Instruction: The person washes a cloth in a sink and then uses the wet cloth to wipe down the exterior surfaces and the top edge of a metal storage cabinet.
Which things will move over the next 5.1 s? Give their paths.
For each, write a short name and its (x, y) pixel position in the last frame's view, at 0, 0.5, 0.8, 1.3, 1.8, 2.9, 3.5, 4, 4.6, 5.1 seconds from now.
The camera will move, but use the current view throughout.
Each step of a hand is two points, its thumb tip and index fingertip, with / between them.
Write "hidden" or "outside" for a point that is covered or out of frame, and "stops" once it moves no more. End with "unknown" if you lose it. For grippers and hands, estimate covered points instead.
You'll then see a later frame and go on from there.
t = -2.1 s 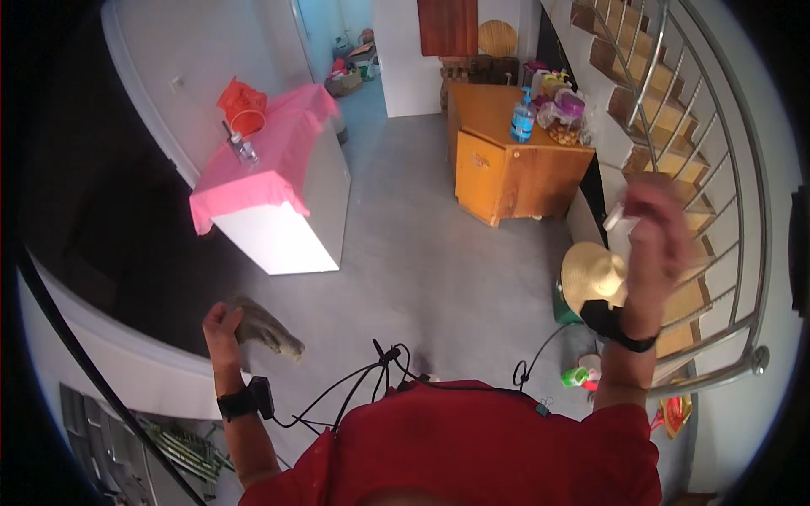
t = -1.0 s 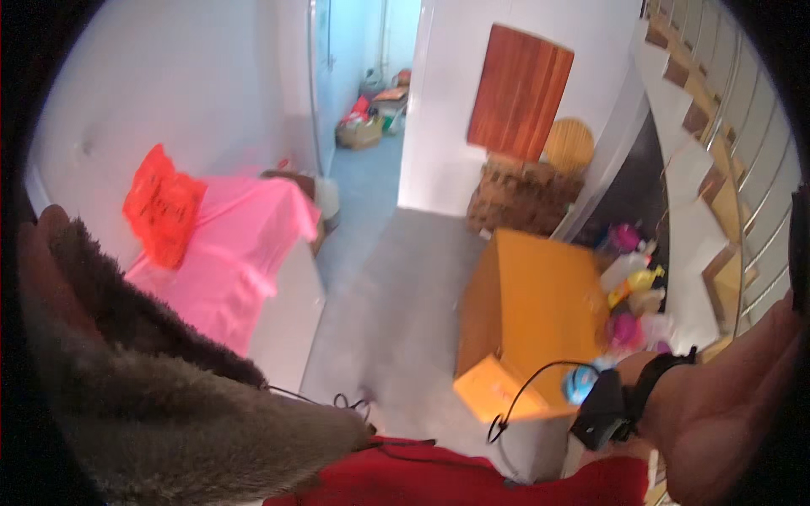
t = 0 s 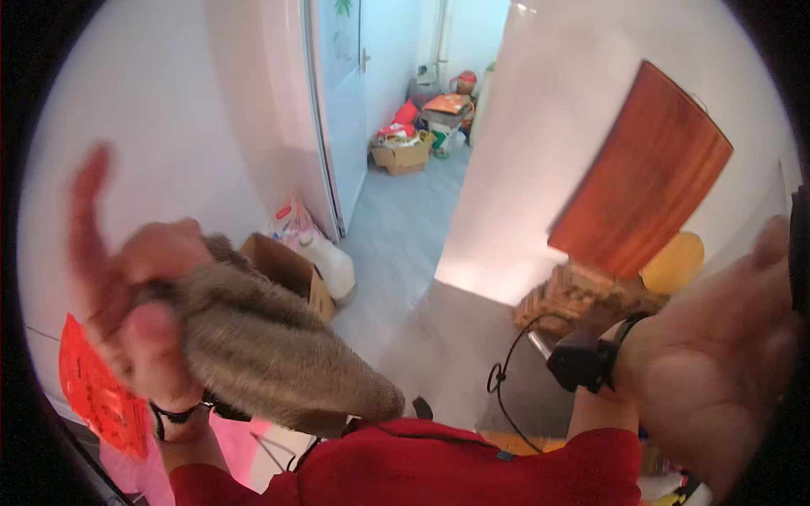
gray-green cloth: (272, 348) (326, 169) (349, 144) (355, 97) (460, 95) (598, 139) (613, 155) (613, 156) (611, 173) (609, 209)
left hand: (162, 304)/(131, 160) (331, 147)/(333, 149) (340, 120)/(342, 119) (355, 86)/(356, 84) (459, 85)/(464, 84) (604, 139)/(608, 140) (611, 144)/(613, 146) (612, 144)/(613, 147) (616, 163)/(620, 165) (602, 160)/(604, 163)

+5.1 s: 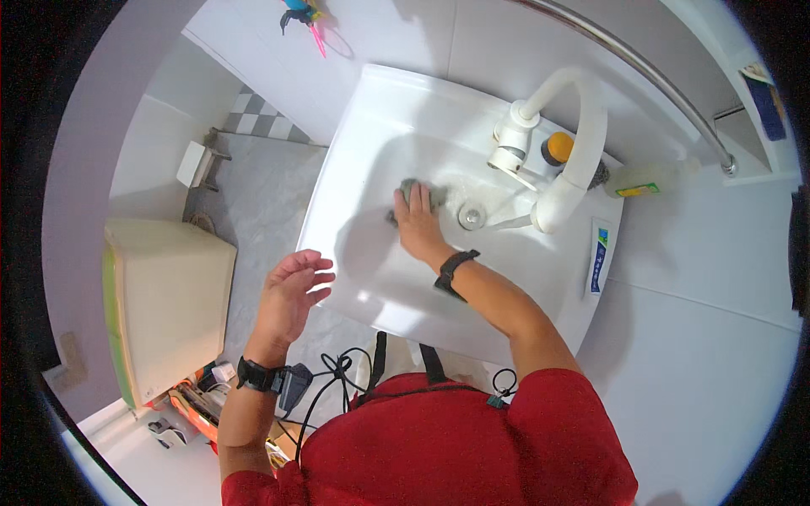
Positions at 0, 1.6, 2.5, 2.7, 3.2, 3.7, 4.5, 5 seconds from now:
gray-green cloth: (416, 197) (392, 222) (387, 262) (429, 290) (463, 181) (510, 202) (410, 246) (392, 196)
right hand: (403, 221)/(398, 193) (405, 231)/(396, 214) (392, 276)/(391, 268) (436, 304)/(430, 293) (492, 193)/(491, 190) (513, 222)/(524, 206) (416, 245)/(405, 231) (386, 239)/(376, 225)

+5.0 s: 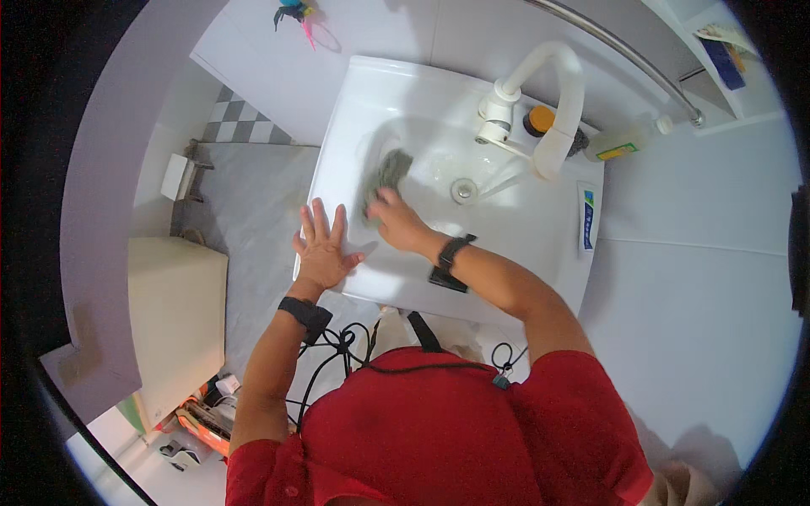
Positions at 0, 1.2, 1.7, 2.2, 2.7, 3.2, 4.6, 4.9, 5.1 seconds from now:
gray-green cloth: (387, 178) (441, 225) (426, 238) (475, 205) (417, 209) (450, 217) (412, 230) (456, 214) (449, 205)
right hand: (385, 221)/(374, 209) (463, 187)/(477, 189) (424, 237)/(429, 229) (494, 185)/(505, 173) (413, 219)/(416, 211) (454, 199)/(462, 193) (408, 229)/(415, 226) (463, 190)/(471, 187) (460, 208)/(467, 200)

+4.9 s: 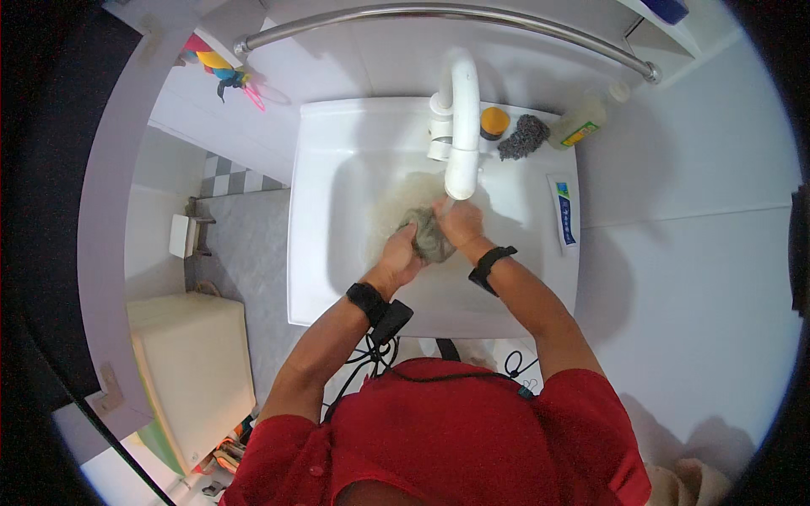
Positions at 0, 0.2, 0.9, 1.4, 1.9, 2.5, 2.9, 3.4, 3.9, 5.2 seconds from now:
gray-green cloth: (429, 234) (423, 225) (434, 233) (422, 233) (374, 244) (419, 239) (407, 236) (423, 228) (422, 212) (417, 230)
left hand: (407, 223)/(421, 223) (403, 226)/(420, 242) (405, 223)/(419, 227) (396, 234)/(395, 237) (388, 227)/(404, 226) (401, 212)/(420, 212) (386, 225)/(400, 233) (405, 213)/(418, 216) (381, 192)/(390, 184) (402, 215)/(415, 210)
right hand: (431, 209)/(440, 203) (433, 226)/(440, 217) (464, 194)/(474, 185) (469, 153)/(481, 146) (373, 254)/(384, 247) (411, 200)/(421, 203) (394, 244)/(397, 228) (430, 199)/(440, 195) (450, 228)/(454, 205) (406, 204)/(421, 210)

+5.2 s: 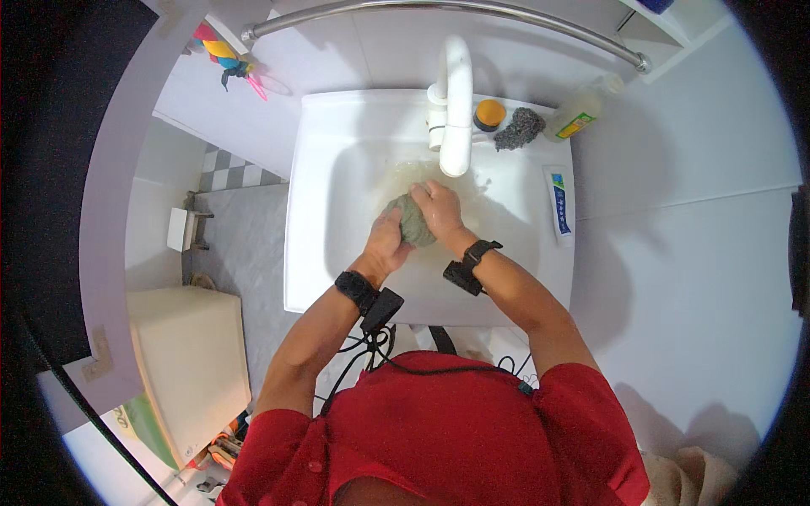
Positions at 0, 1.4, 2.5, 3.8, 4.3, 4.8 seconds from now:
gray-green cloth: (413, 220) (379, 222) (377, 244) (430, 221) (407, 230) (424, 229)
left hand: (398, 206)/(410, 201) (379, 204)/(400, 205) (377, 210)/(394, 218) (397, 205)/(404, 219) (401, 195)/(408, 213) (375, 203)/(370, 202)
right hand: (401, 194)/(417, 201) (373, 223)/(382, 220) (373, 253)/(375, 239) (432, 189)/(444, 187) (412, 234)/(408, 216) (462, 211)/(463, 188)

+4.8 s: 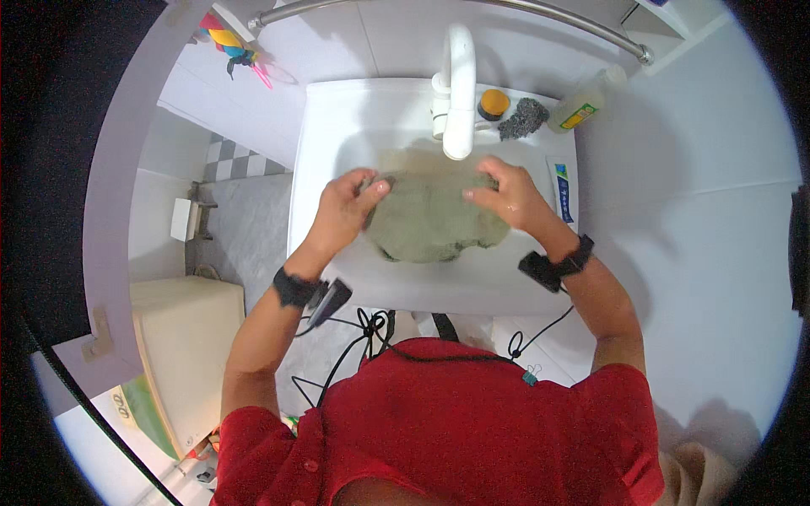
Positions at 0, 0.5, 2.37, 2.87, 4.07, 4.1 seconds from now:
gray-green cloth: (430, 215) (418, 226) (419, 210) (415, 198) (404, 211) (388, 209)
left hand: (382, 188)/(377, 187) (398, 203)/(405, 218) (410, 186)/(429, 183) (398, 165)/(425, 166) (384, 174)/(407, 171) (383, 178)/(406, 175)
right hand: (468, 198)/(469, 176) (406, 220)/(411, 207) (416, 165)/(429, 176) (414, 162)/(430, 168) (407, 177)/(417, 181) (395, 185)/(405, 187)

